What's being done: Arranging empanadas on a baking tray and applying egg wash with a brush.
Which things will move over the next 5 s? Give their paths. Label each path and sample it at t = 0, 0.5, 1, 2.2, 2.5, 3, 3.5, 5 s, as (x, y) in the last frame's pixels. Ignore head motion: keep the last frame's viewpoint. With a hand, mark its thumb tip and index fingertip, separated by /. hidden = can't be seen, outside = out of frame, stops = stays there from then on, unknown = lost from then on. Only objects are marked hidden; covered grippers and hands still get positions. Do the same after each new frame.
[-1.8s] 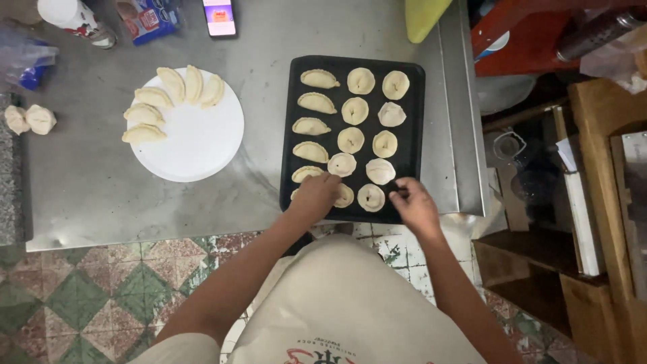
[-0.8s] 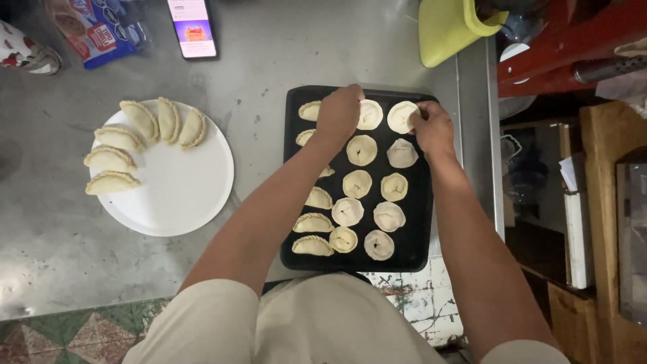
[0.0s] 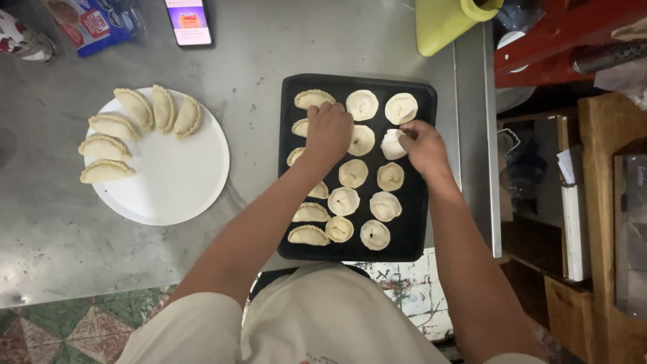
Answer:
left hand: (348, 125)/(343, 128) (349, 126)/(342, 124) (356, 171)/(355, 156) (348, 138)/(357, 125) (348, 139)/(362, 127) (348, 167)/(347, 155) (353, 208)/(344, 183) (344, 211)/(350, 207)
right hand: (400, 136)/(401, 126) (411, 139)/(415, 125) (392, 170)/(396, 162) (403, 141)/(404, 130) (406, 154)/(415, 137) (402, 159)/(400, 152) (391, 204)/(398, 194) (384, 230)/(386, 218)

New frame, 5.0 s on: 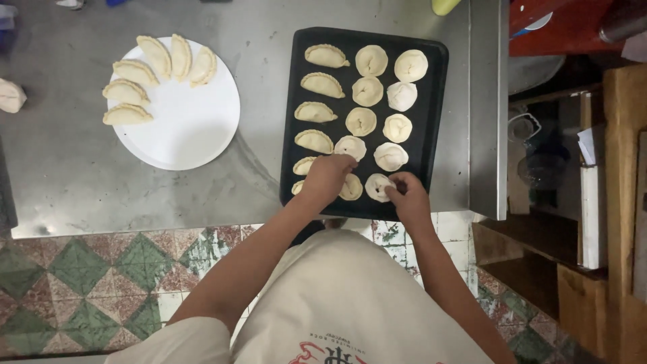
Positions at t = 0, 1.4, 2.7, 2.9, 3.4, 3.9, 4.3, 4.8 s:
round pale empanada: (350, 149) (350, 149) (367, 146) (375, 144) stops
small round yellowish empanada: (350, 188) (349, 182) (349, 182) (349, 182) (349, 182) (351, 189) (351, 156) (349, 153)
left hand: (349, 169)/(355, 166) (344, 137)/(347, 118) (362, 159)/(370, 146) (369, 155)/(372, 145) (364, 148)/(366, 141) (354, 194)/(351, 172) (344, 147)/(348, 141) (339, 123)/(339, 109)
right hand: (387, 188)/(390, 178) (416, 132)/(420, 121) (409, 157)/(411, 151) (412, 160)/(415, 151) (422, 159)/(422, 147) (388, 187)/(397, 175) (388, 194)/(393, 180) (403, 170)/(420, 156)

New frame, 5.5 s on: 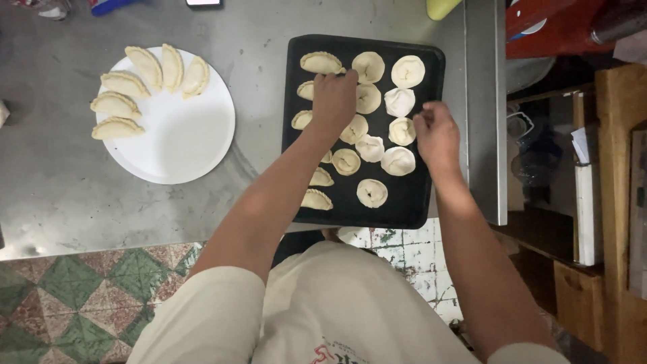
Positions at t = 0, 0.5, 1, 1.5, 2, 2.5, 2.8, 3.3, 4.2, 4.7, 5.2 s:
round cream empanada: (367, 98) (362, 97) (365, 97) (365, 97) (363, 97) (359, 92) stops
small round yellowish empanada: (402, 131) (404, 131) (404, 131) (404, 131) (404, 131) (404, 131) (404, 131) (404, 131) (410, 110) stops
left hand: (351, 88)/(350, 89) (343, 88)/(345, 84) (343, 66)/(357, 61) (355, 56)/(368, 55) (347, 88)/(344, 90) (341, 81)/(339, 84) (344, 86)/(344, 83) (380, 91)/(390, 86) (338, 119)/(338, 113) (335, 122)/(337, 121) (332, 127)/(336, 122)
right hand: (418, 117)/(425, 106) (419, 103)/(422, 92) (428, 79)/(431, 67) (437, 71)/(433, 60) (420, 108)/(427, 95) (409, 103)/(414, 88) (415, 104)/(419, 87) (410, 107)/(404, 94) (394, 124)/(395, 120) (377, 139)/(377, 137) (380, 129)/(383, 129)

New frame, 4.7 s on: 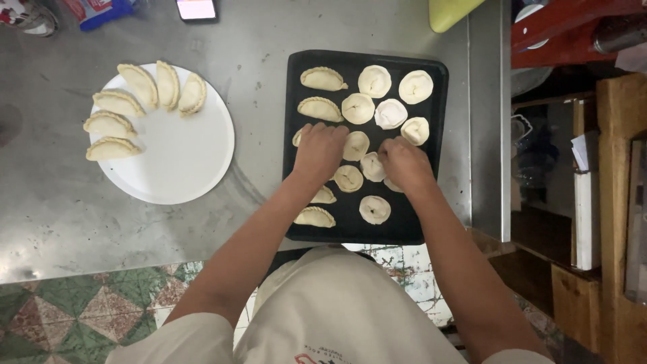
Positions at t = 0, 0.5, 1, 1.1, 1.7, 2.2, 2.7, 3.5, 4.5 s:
round pale empanada: (373, 167) (377, 160) (388, 151) stops
small round yellowish empanada: (348, 179) (348, 179) (348, 179) (348, 179) hidden hidden (351, 180) (365, 183) (362, 181)
round pale empanada: (393, 184) (393, 184) (393, 184) (393, 184) (412, 170) (409, 176) stops
round pale empanada with dark hole: (375, 209) (375, 209) (375, 209) (375, 209) (375, 209) (375, 209) (375, 210) (387, 200) (387, 204)
left hand: (338, 141)/(340, 139) (335, 146)/(340, 140) (344, 149)/(350, 139) (360, 150)/(365, 140) (378, 165)/(381, 150) (377, 154)/(378, 151) (338, 174)/(336, 165) (357, 171)/(356, 167) (352, 185)/(357, 181)
right hand: (381, 157)/(381, 153) (384, 146)/(386, 145) (416, 149)/(424, 149) (420, 173)/(422, 161) (423, 161)/(421, 158) (420, 179)/(420, 172) (387, 210)/(393, 202) (401, 206)/(400, 197) (416, 217)/(416, 205)

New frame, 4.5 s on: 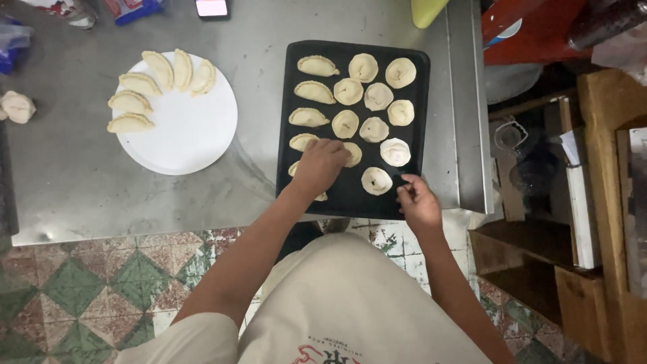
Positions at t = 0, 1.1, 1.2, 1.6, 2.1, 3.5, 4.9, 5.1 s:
round beige empanada: (2, 109) (2, 109) (2, 109) (22, 112) (9, 128) (347, 188) (353, 181) (353, 182)
round pale empanada: (18, 107) (18, 107) (18, 107) (18, 107) (30, 112) (375, 178) (392, 194) (393, 195)
left hand: (342, 161)/(347, 158) (42, 151)/(48, 142) outside (20, 115)/(16, 100) (8, 129)/(2, 122) (343, 185)/(344, 176) (344, 197)/(351, 193) (343, 197)/(350, 194)
right hand: (401, 190)/(402, 180) (294, 190)/(295, 181) (233, 181)/(237, 173) (41, 120)/(49, 96) (27, 120)/(39, 99) (384, 179)/(385, 168) (398, 182)/(396, 180) (405, 184)/(401, 181)

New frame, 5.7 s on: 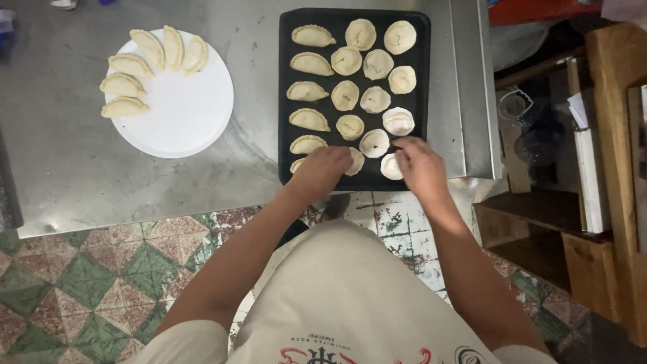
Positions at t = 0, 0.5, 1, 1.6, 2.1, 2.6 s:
left hand: (342, 170)/(349, 165) (346, 137)/(358, 131) (348, 136)/(355, 130) (365, 138)/(373, 133) (368, 135)/(381, 128) (368, 131)/(377, 125)
right hand: (396, 154)/(394, 146) (368, 146)/(365, 140) (364, 146)/(361, 140) (409, 164)/(406, 148) (402, 153)/(404, 133) (411, 179)/(412, 161)

